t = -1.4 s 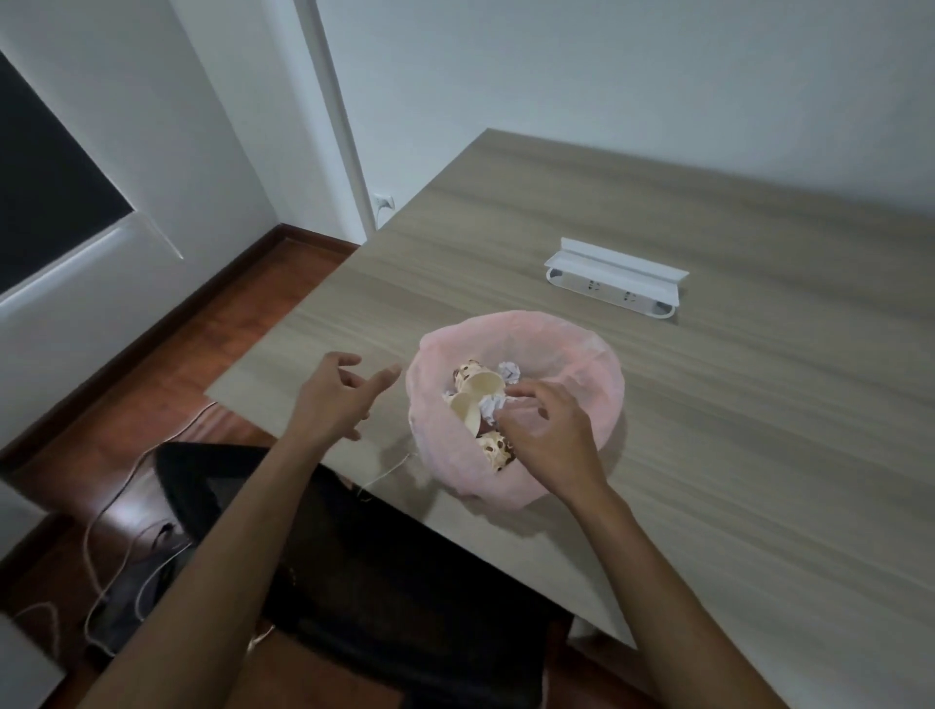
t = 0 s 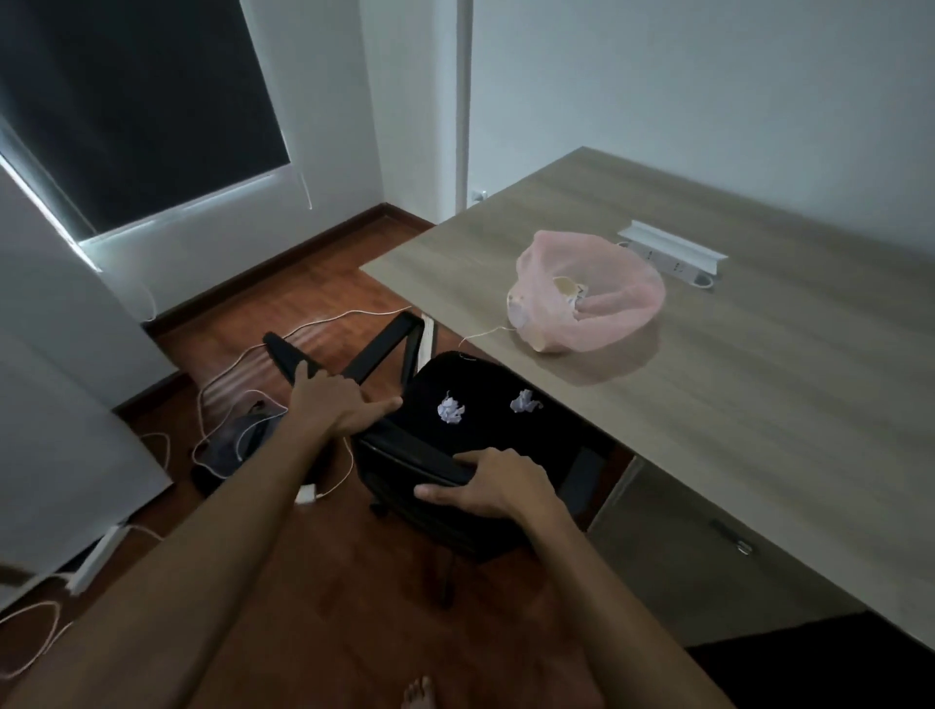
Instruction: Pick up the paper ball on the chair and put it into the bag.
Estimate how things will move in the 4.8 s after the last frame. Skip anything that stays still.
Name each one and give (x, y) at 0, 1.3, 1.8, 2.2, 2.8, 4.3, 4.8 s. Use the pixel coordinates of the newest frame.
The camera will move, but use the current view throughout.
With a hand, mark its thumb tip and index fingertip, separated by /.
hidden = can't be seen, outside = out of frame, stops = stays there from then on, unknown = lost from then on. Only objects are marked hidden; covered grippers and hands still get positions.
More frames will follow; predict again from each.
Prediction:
black mesh office chair: (438, 446) (405, 445) (383, 462) stops
left hand: (407, 399)/(363, 419) (342, 372)/(324, 374) (428, 385)/(405, 383) (493, 438)/(463, 438) (494, 476)/(477, 468) (484, 316)/(480, 322) (480, 406)/(463, 400)
right hand: (414, 487)/(449, 461) (307, 472)/(349, 424) (518, 336)/(517, 364) (618, 302)/(621, 322) (613, 338)/(625, 321) (615, 331)/(623, 313) (607, 345)/(619, 323)

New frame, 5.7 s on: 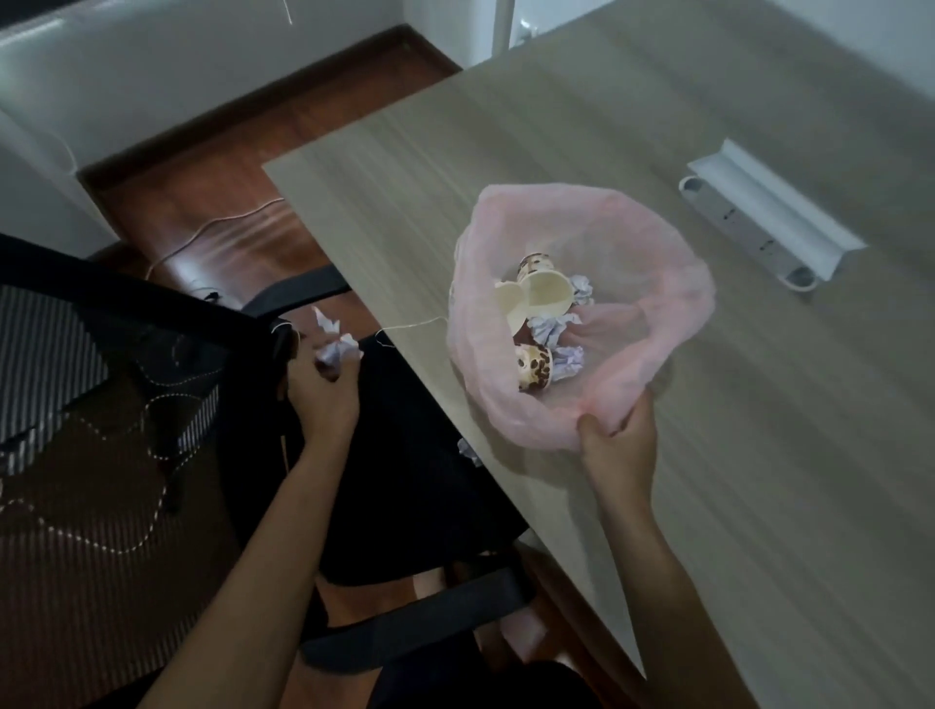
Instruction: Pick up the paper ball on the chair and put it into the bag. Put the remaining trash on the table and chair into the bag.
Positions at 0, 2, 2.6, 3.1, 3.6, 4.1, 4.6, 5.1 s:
pink plastic bag: (576, 311) (570, 306) (567, 311) (572, 313) (568, 303) (562, 315) stops
black mesh office chair: (256, 468) (256, 468) (256, 468) (256, 468) (256, 468) (256, 468) (284, 459) (290, 472)
crumpled white paper ball: (467, 450) (440, 465) (396, 237) hidden hidden hidden hidden hidden
left hand: (353, 344)/(340, 336) (452, 468)/(435, 460) (420, 240)/(378, 220) (575, 286)/(560, 241) (501, 305)/(492, 257) (256, 348)/(277, 272) outside/(57, 425) outside/(69, 447)
right hand: (585, 422)/(608, 381) (597, 410)/(628, 371) (600, 395)/(626, 350) (606, 378)/(630, 335) (603, 365)/(675, 349) (345, 443)/(443, 418) outside/(4, 592) outside/(27, 590)

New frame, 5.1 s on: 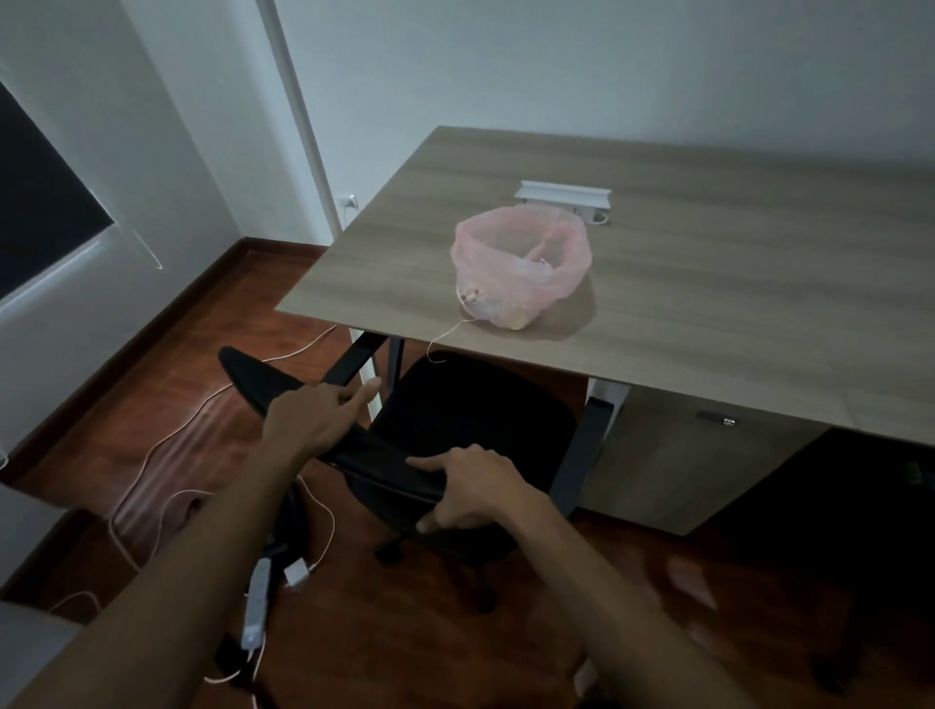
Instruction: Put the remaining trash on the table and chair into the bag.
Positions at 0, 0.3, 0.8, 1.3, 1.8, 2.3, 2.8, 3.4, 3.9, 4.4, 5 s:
pink plastic bag: (520, 265) (520, 265) (520, 265) (520, 265) (520, 265) (530, 259) (550, 241) (726, 205) (875, 259) (915, 306) (912, 309)
black mesh office chair: (431, 453) (443, 439) (474, 395) (474, 380) (489, 378) (489, 378) (489, 378) hidden hidden hidden hidden
left hand: (381, 381)/(362, 403) (421, 349)/(391, 392) (469, 289)/(438, 336) (491, 273)/(461, 320) (503, 256)/(470, 274) (513, 217)/(486, 207) (512, 182)/(506, 185) (676, 148)/(667, 142) (827, 193)/(817, 182) (876, 238)/(867, 233) (914, 227)/(893, 226)
right hand: (416, 525)/(407, 452) (460, 465)/(482, 424) (512, 386)/(530, 362) (537, 354)/(546, 337) (565, 296)/(565, 304) (587, 239)/(595, 254) (633, 219)/(634, 216) (851, 172)/(851, 178) outside outside outside

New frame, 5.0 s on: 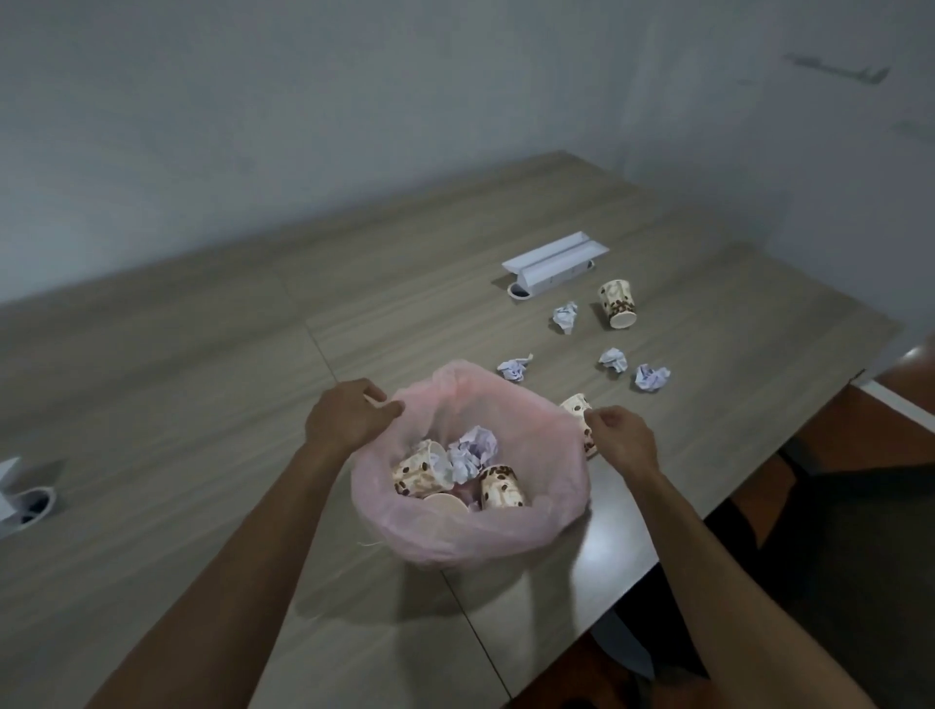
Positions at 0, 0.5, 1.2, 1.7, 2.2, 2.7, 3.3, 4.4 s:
pink plastic bag: (470, 465) (472, 457) (480, 455) (481, 452) (485, 452) (479, 453) (525, 400) (524, 394)
coffee-bean patterned paper cup: (579, 422) (580, 413) (490, 428) (533, 439) stops
crumpled white paper ball: (564, 316) (564, 316) (564, 316) (564, 316) (564, 316) (564, 316) (564, 316) (561, 294)
left hand: (403, 401)/(386, 400) (401, 377)/(403, 378) (418, 339)/(422, 335) (420, 335)/(425, 334) (422, 338)/(426, 335) (429, 342)/(433, 342) (439, 316)/(442, 315) (457, 318)/(461, 319)
right hand: (591, 411)/(592, 419) (579, 437)/(596, 428) (517, 394)/(506, 359) (510, 377)/(507, 357) (510, 356)/(511, 350) (503, 414)/(513, 361) (608, 352)/(603, 351) (557, 296)/(562, 291)

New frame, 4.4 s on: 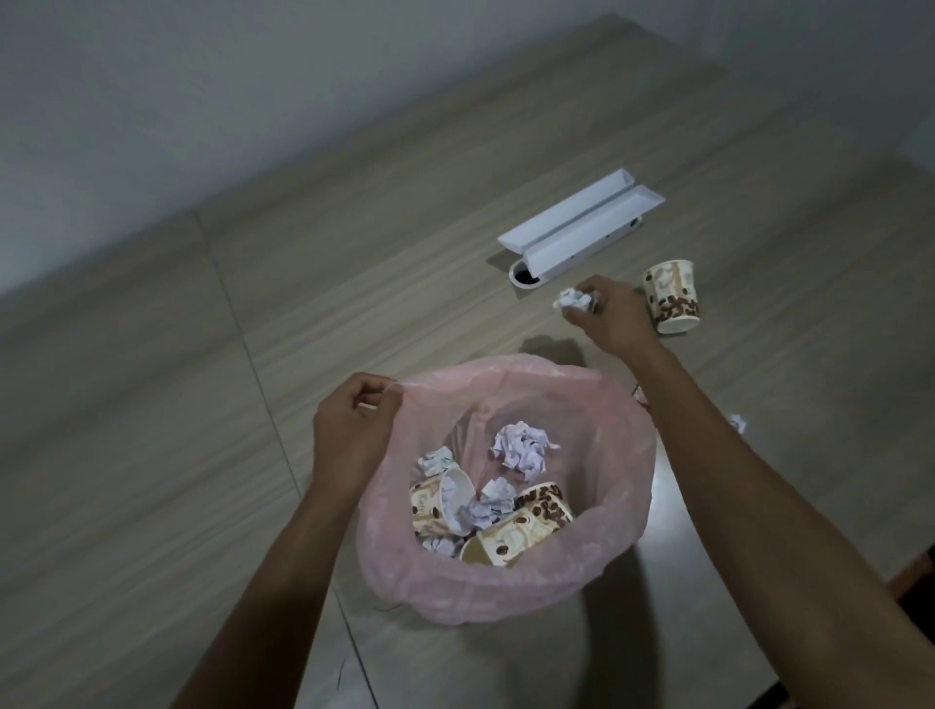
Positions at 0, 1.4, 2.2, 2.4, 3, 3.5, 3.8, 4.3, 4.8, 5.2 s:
pink plastic bag: (504, 488) (521, 496) (515, 500) (518, 500) (518, 500) (521, 499) (518, 491) (529, 486) (527, 492) (521, 494)
crumpled white paper ball: (736, 424) (736, 424) (736, 424) (736, 424) (702, 416) (484, 505) (500, 495) stops
coffee-bean patterned paper cup: (672, 295) (672, 295) (672, 295) (672, 295) (672, 295) (672, 295) (672, 295) (669, 287) (646, 311) (584, 317)
left hand: (391, 389)/(396, 390) (418, 404)/(425, 408) (411, 409)/(420, 412) (413, 411)/(421, 413) (412, 414)/(419, 414) (409, 400)/(417, 403) (412, 387)/(421, 386) (433, 366)/(440, 366) (428, 379)/(436, 381) (406, 395)/(415, 393)
right hand: (566, 311)/(575, 299) (634, 386)/(637, 384) (543, 454)/(537, 415) (655, 403)/(660, 378) (679, 429)/(689, 423) (490, 484)/(483, 448) (599, 327)/(604, 318) (639, 295)/(661, 276) (637, 340)/(668, 323) (606, 372)/(650, 352)

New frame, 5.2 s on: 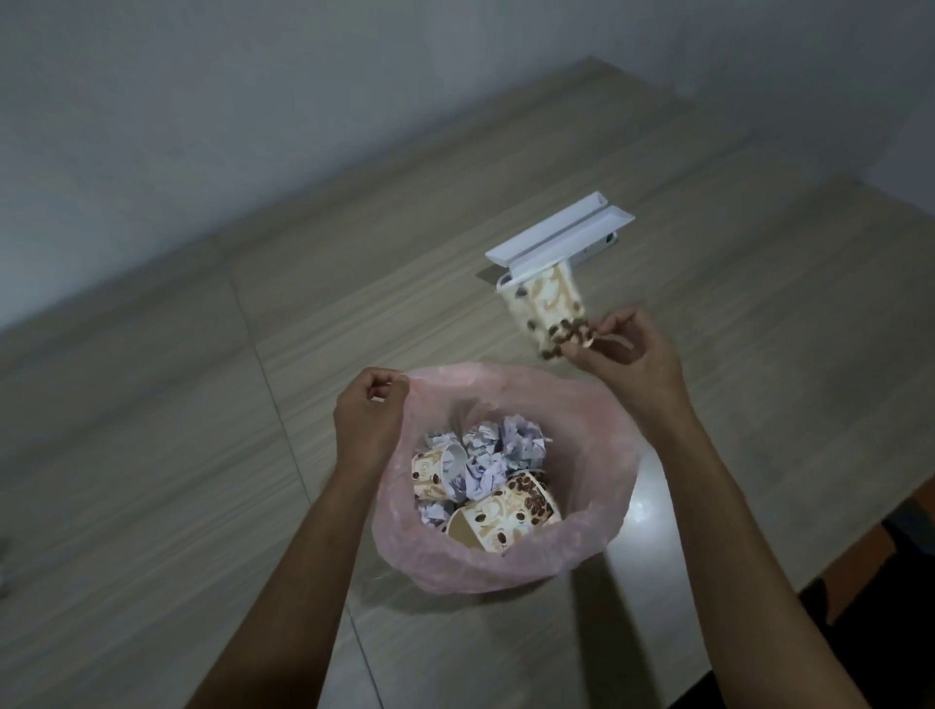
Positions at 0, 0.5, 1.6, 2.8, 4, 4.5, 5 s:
pink plastic bag: (504, 477) (487, 477) (510, 471) (514, 458) (497, 453) stops
coffee-bean patterned paper cup: (548, 310) (449, 441) (449, 441) hidden hidden hidden hidden
black mesh office chair: (869, 621) (869, 621) (869, 621) (869, 621) (854, 683) outside outside
left hand: (399, 382)/(406, 380) (376, 404)/(381, 403) (377, 431)/(355, 454) (444, 478)/(418, 498) outside/(647, 690) outside/(645, 689) outside/(647, 689)
right hand: (566, 355)/(600, 336) (597, 466)/(617, 453) (636, 422)/(658, 412) (628, 533)/(633, 545) outside outside outside

